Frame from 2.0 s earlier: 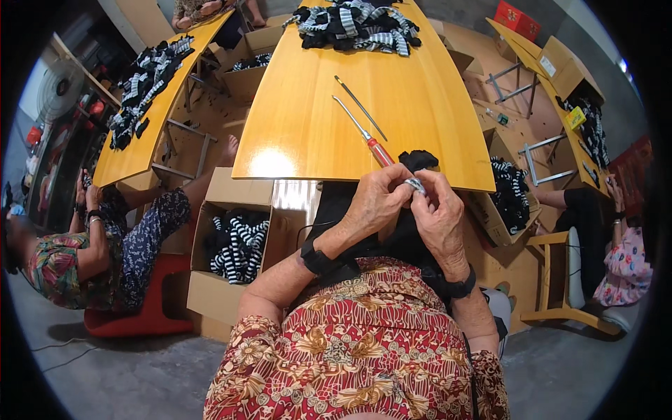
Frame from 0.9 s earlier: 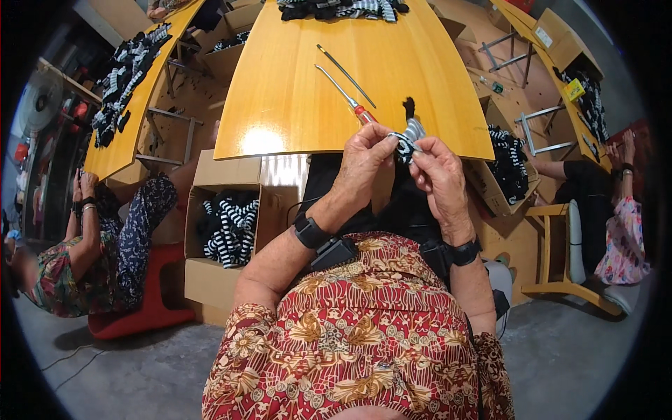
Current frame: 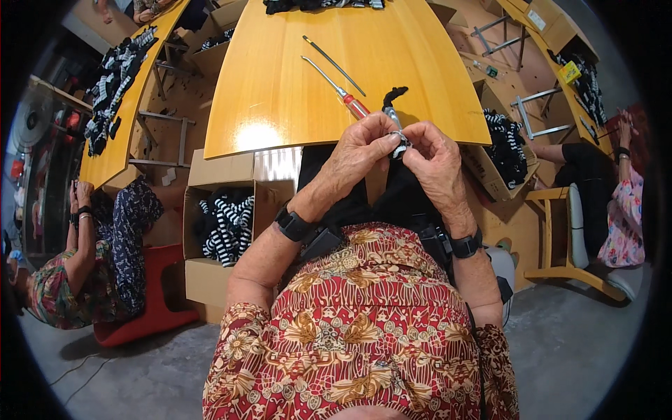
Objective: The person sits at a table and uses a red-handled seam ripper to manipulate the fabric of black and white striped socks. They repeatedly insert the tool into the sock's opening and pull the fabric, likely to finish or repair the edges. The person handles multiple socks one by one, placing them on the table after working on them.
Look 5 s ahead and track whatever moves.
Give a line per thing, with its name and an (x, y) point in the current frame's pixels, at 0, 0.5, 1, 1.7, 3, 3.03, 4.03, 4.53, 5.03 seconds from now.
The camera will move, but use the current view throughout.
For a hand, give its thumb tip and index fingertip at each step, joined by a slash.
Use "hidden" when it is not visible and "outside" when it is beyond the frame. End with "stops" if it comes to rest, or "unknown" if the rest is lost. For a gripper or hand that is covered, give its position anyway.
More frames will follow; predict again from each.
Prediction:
black and white striped sock: (393, 117) (397, 131) (398, 133) (396, 133) (391, 142) (391, 142) (384, 132) (380, 147) (387, 139)
left hand: (399, 139)/(399, 139) (386, 134)/(387, 132) (395, 141)/(402, 143) (383, 136)/(383, 132) (387, 140)/(385, 139) (386, 139)/(384, 139) (375, 125)/(375, 125) (376, 132)/(373, 132) (378, 137)/(379, 130)
right hand: (405, 150)/(403, 139) (406, 140)/(405, 138) (413, 136)/(409, 134) (407, 141)/(409, 139) (402, 149)/(399, 142) (402, 149)/(397, 142) (391, 140)/(390, 136) (393, 149)/(385, 144) (397, 148)/(396, 140)

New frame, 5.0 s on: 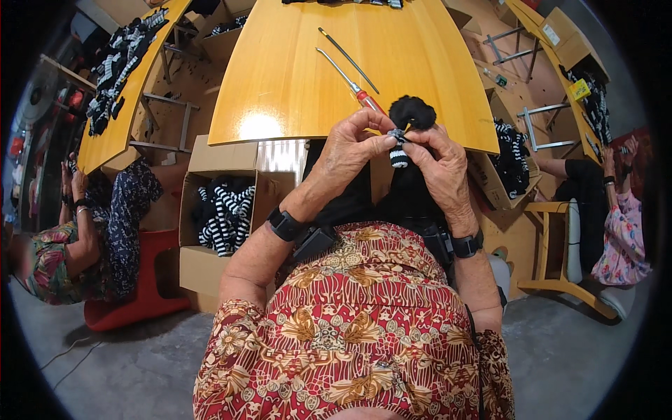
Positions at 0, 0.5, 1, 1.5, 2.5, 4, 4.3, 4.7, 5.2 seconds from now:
left hand: (392, 135)/(392, 128) (389, 135)/(391, 130) (389, 122)/(390, 121) (395, 121)/(393, 124) (393, 128)/(390, 129) (392, 130)/(389, 128) (392, 128)/(384, 122) (386, 127)/(386, 125) (394, 127)/(392, 126)
right hand: (409, 147)/(409, 140) (406, 146)/(409, 137) (412, 134)/(410, 133) (415, 136)/(413, 135) (410, 131)/(410, 134) (410, 128)/(406, 128) (408, 123)/(410, 130) (409, 129)/(407, 133) (412, 130)/(414, 131)

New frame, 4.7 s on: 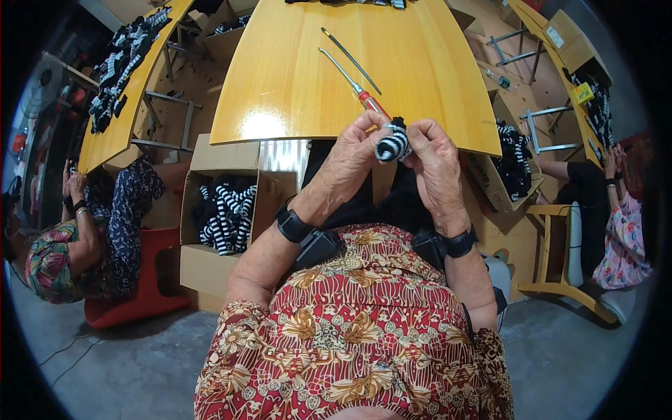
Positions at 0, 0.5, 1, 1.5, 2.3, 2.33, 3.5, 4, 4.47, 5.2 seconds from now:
black and white striped sock: (393, 144) (399, 136) (420, 142) (398, 143) (389, 135) (388, 135) (393, 146) (404, 140) (405, 132) (407, 147)
left hand: (389, 127)/(389, 125) (396, 128)/(395, 127) (403, 138)/(413, 140) (393, 134)/(396, 135) (388, 121)/(388, 119) (389, 121)/(388, 120) (393, 131)/(395, 132) (391, 130)/(396, 127) (383, 121)/(385, 120) (397, 137)/(402, 123)
right hand: (411, 130)/(410, 133) (415, 131)/(417, 132) (427, 121)/(426, 123) (412, 135)/(412, 138) (405, 135)/(405, 138) (405, 137)/(404, 139) (409, 147)/(411, 142) (414, 141)/(414, 136) (413, 133)/(412, 135) (419, 135)/(418, 133)

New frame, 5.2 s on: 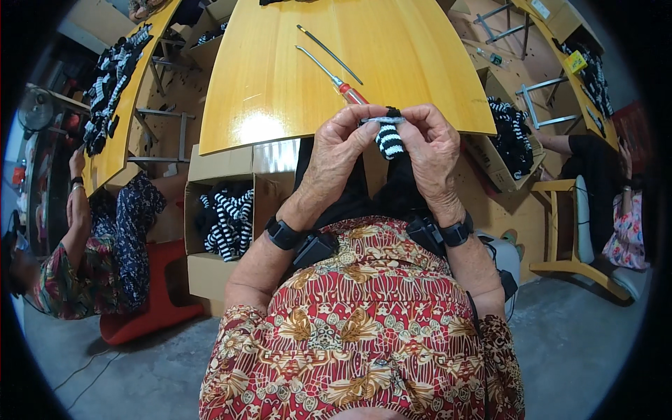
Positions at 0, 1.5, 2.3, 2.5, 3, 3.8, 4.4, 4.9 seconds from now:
black and white striped sock: (390, 135) (382, 139) (370, 117) (377, 111) (388, 111) (358, 105) (371, 118) (345, 128)
left hand: (377, 127)/(381, 112) (378, 126)/(376, 129) (368, 115)/(365, 103) (361, 110)/(364, 92) (377, 129)/(377, 112) (352, 120)/(348, 114) (375, 145)/(375, 138) (336, 109)/(353, 100)
right hand: (401, 122)/(400, 120) (399, 122)/(401, 122) (392, 108)/(393, 117) (384, 112)/(384, 118) (394, 104)/(383, 101) (384, 107)/(387, 91) (382, 126)/(381, 112) (356, 131)/(359, 122)

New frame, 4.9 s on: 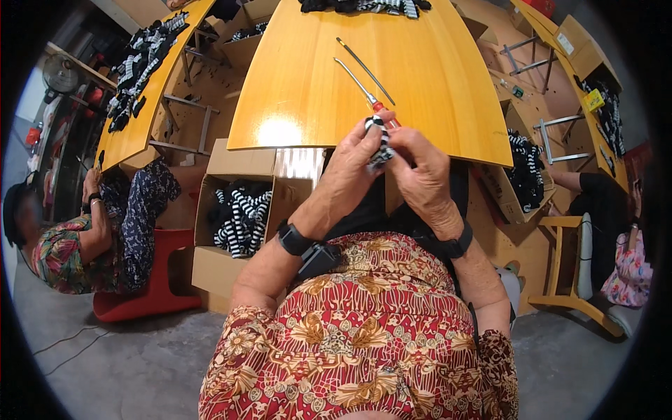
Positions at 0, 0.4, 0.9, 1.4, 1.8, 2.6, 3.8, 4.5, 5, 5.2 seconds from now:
black and white striped sock: (379, 147) (338, 138) (309, 119) (317, 115) (316, 108) (315, 108) (316, 102) (344, 66) (329, 66) (336, 69)
red-handled metal tool: (369, 94) (368, 97) (377, 137) (381, 170) (384, 167) (382, 168) (377, 160) (392, 140) (394, 137) (396, 136)
left hand: (375, 128)/(389, 121) (326, 116)/(338, 112) (291, 107)/(305, 104) (293, 100)/(305, 98) (289, 92)/(297, 88) (292, 91)/(305, 88) (309, 85)/(312, 80) (342, 65)/(371, 61) (317, 55)/(330, 35) (310, 54)/(335, 41)
right hand: (388, 151)/(393, 143) (383, 110)/(389, 102) (407, 170)/(393, 141) (412, 206)/(399, 177) (412, 206)/(403, 177) (410, 208)/(399, 174) (406, 205)/(394, 167) (410, 187)/(405, 153) (418, 188)/(412, 157) (420, 187)/(414, 156)

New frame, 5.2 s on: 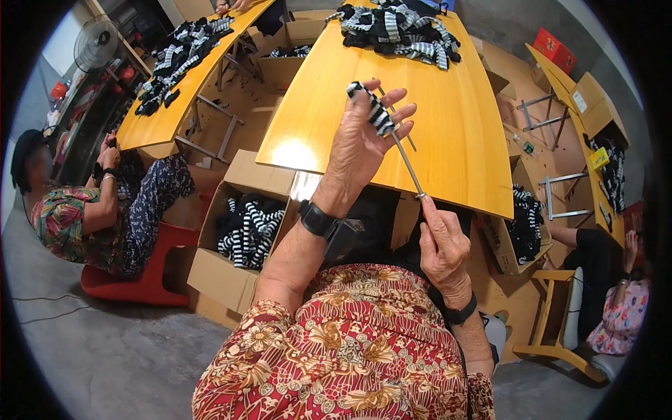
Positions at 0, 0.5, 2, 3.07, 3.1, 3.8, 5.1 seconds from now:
black and white striped sock: (375, 110) (370, 116) (376, 127) (396, 152) (397, 153) (398, 148) (396, 138)
red-handled metal tool: (415, 178) (411, 181) (418, 178) (436, 207) (437, 207) (434, 215) (425, 198)
left hand: (356, 93)/(378, 84) (345, 87)/(364, 85) (366, 84)/(387, 77) (392, 102)/(423, 97) (394, 104)/(425, 98) (376, 98)/(394, 94) (369, 100)/(369, 99)
right hand: (429, 226)/(429, 198) (427, 228)/(425, 201) (437, 214)/(431, 188) (447, 224)/(441, 199) (449, 224)/(441, 199) (438, 227)/(437, 202) (427, 218)/(427, 195)

